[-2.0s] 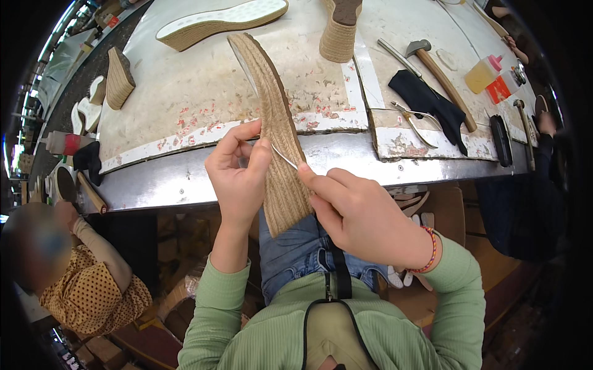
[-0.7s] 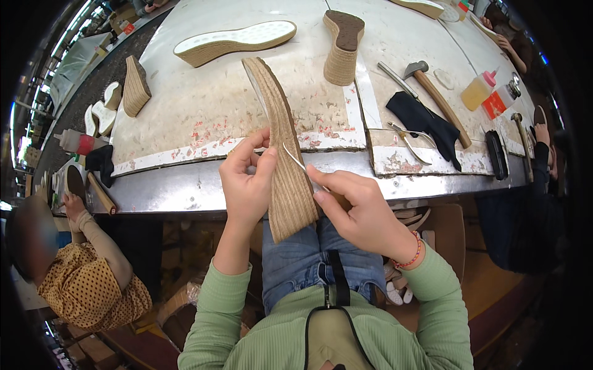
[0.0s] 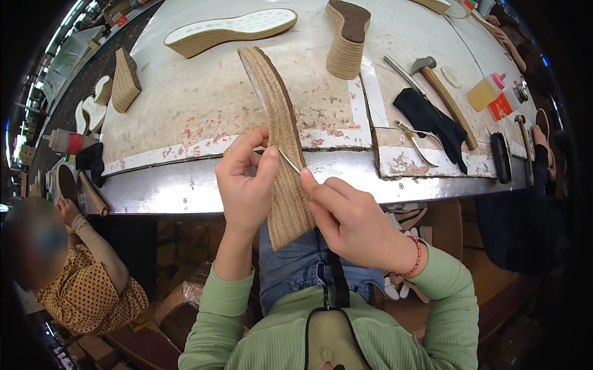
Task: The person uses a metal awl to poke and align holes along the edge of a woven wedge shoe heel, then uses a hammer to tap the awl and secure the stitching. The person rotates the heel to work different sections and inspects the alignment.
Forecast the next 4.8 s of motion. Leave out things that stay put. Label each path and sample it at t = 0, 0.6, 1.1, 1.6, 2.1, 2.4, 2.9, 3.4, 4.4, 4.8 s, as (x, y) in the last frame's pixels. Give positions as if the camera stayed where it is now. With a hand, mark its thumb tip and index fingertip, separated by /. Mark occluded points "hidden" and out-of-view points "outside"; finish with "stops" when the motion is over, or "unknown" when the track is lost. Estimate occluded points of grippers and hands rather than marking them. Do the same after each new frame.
metal awl with wooden handle: (317, 187) (327, 187) (329, 187) (325, 184) (324, 183) (324, 182) (324, 186) (323, 183) (353, 177) (354, 169)
left hand: (273, 151)/(269, 128) (272, 141)/(269, 124) (273, 144)/(269, 127) (275, 143)/(271, 126) (275, 142)/(271, 126) (275, 144)/(271, 127) (273, 145)/(269, 129) (272, 143)/(269, 129) (272, 146)/(261, 131) (275, 135)/(260, 114)
right hand: (312, 211)/(302, 175) (322, 195)/(314, 169) (324, 194)/(312, 165) (320, 198)/(311, 167) (321, 197)/(310, 166) (320, 193)/(307, 167) (323, 198)/(310, 170) (319, 196)/(307, 170) (347, 185)/(341, 155) (351, 182)/(339, 152)

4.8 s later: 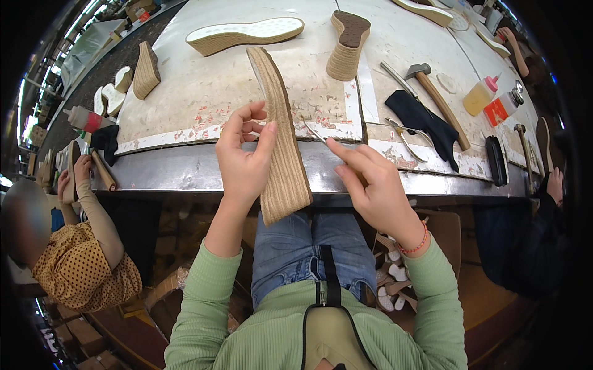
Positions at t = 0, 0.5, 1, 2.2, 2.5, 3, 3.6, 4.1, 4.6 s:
metal awl with wooden handle: (343, 157) (322, 163) (320, 167) (320, 174) (319, 171) (321, 173) (321, 172) (338, 152) (332, 150)
right hand: (340, 170)/(329, 141) (317, 173)/(308, 149) (315, 172)/(307, 148) (320, 174)/(303, 157) (319, 171)/(303, 155) (321, 166)/(302, 155) (320, 168)/(302, 156) (339, 164)/(321, 144) (334, 156)/(315, 143)

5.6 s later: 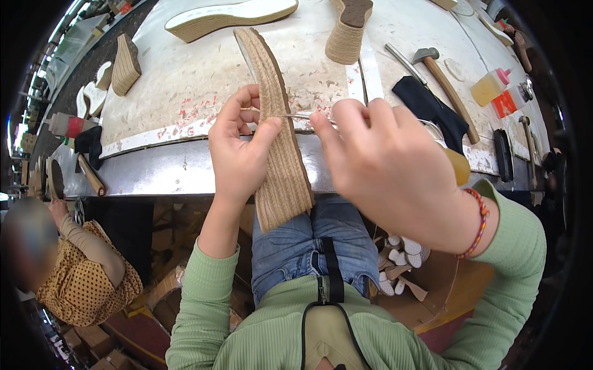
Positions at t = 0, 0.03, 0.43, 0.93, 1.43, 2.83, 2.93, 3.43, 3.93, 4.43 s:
woven wedge shoe sole: (281, 135) (280, 135) (281, 129) (282, 128) (276, 128) stops
metal awl with wooden handle: (366, 129) (366, 128) (350, 137) (340, 149) (334, 153) (339, 144) (342, 145) (356, 119) (357, 94) (369, 122)
left hand: (277, 121)/(266, 91) (276, 121)/(265, 91) (280, 121)/(263, 88) (281, 121)/(264, 88) (279, 118)/(263, 85) (279, 115)/(266, 88) (280, 115)/(265, 87) (287, 120)/(265, 86) (292, 121)/(269, 91) (297, 130)/(266, 84)
right hand: (367, 141)/(333, 113) (367, 139)/(332, 111) (357, 153)/(329, 127) (341, 161)/(325, 134) (329, 167)/(317, 137) (339, 165)/(319, 133) (339, 167)/(319, 135) (366, 137)/(329, 117) (368, 108)/(327, 99) (371, 142)/(348, 114)

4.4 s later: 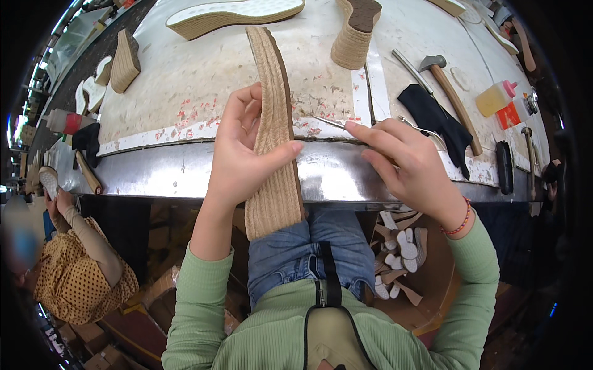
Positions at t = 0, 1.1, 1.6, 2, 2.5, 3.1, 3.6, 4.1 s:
woven wedge shoe sole: (275, 135) (279, 135) (278, 134) (277, 131) (275, 127) (270, 130) (272, 130) (235, 134)
metal awl with wooden handle: (372, 137) (358, 136) (397, 123) (427, 82) (429, 52) (440, 62) (441, 72) (441, 72)
left hand: (298, 142)/(267, 91) (284, 131)/(270, 97) (290, 127)/(272, 95) (294, 142)/(251, 91) (299, 207)/(248, 140) (301, 218)/(245, 149) (282, 232)/(220, 163) (258, 211)/(203, 173)
right hand: (373, 156)/(351, 126) (365, 153)/(332, 131) (405, 140)/(382, 111) (418, 61)/(423, 46) (424, 60)/(423, 35) (424, 87)/(430, 58) (373, 160)/(371, 149) (373, 160)/(372, 149)

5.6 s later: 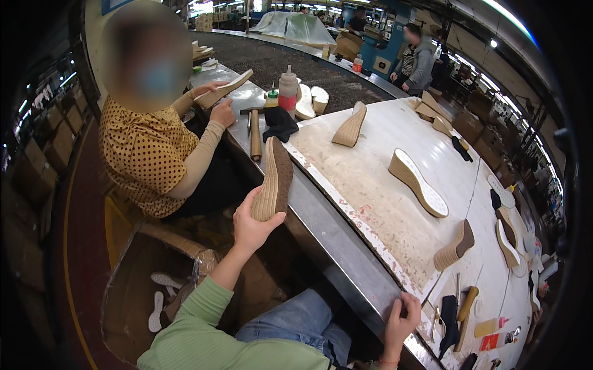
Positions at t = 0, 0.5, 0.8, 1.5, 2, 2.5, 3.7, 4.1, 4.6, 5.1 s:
woven wedge shoe sole: (275, 183) (281, 184) (279, 184) (279, 184) (298, 195) (367, 276) (351, 323) (344, 320) (348, 325) (352, 321)
metal awl with wooden handle: (470, 296) (470, 296) (470, 296) (470, 296) (470, 296) (470, 296) (470, 296) (472, 289) (428, 332) (381, 344)
left hand: (283, 215)/(262, 190) (291, 221)/(258, 186) (292, 221)/(258, 187) (287, 221)/(256, 190) (304, 240)/(273, 203) (354, 288)/(333, 225) (363, 295)/(376, 264) (355, 300)/(368, 258) (353, 305)/(368, 268) (353, 306)/(369, 268)
right hand: (397, 301)/(401, 294) (301, 173)/(284, 154) (291, 171)/(281, 156) (353, 261)/(352, 258) (346, 261)/(352, 249) (354, 309)/(376, 280) (426, 341)/(429, 333) (462, 295)/(474, 291) (415, 345)/(434, 320) (359, 361)/(376, 336)

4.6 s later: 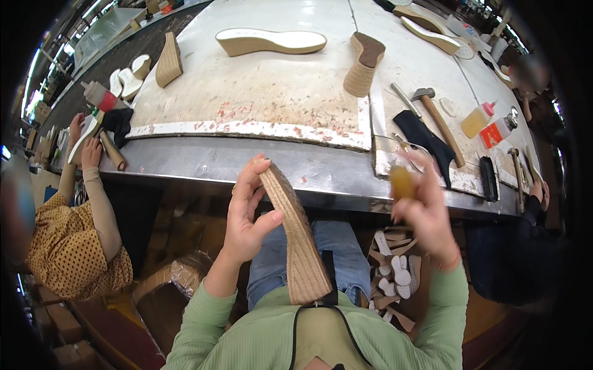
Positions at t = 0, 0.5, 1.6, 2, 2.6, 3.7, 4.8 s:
woven wedge shoe sole: (298, 236) (297, 229) (295, 223) stops
metal awl with wooden handle: (400, 178) (345, 235) (332, 229) (331, 226) (339, 231) (328, 245) (322, 234)
left hand: (281, 213)/(265, 162) (284, 214)/(265, 162) (291, 219)/(269, 160) (293, 215)/(271, 157) (300, 218)/(278, 156) (291, 214)/(271, 162) (282, 209)/(275, 162)
right hand: (400, 200)/(399, 155) (347, 263)/(338, 226) (348, 255)/(327, 224) (350, 254)/(328, 223) (358, 256)/(333, 224) (338, 261)/(327, 231) (328, 257)/(312, 216)

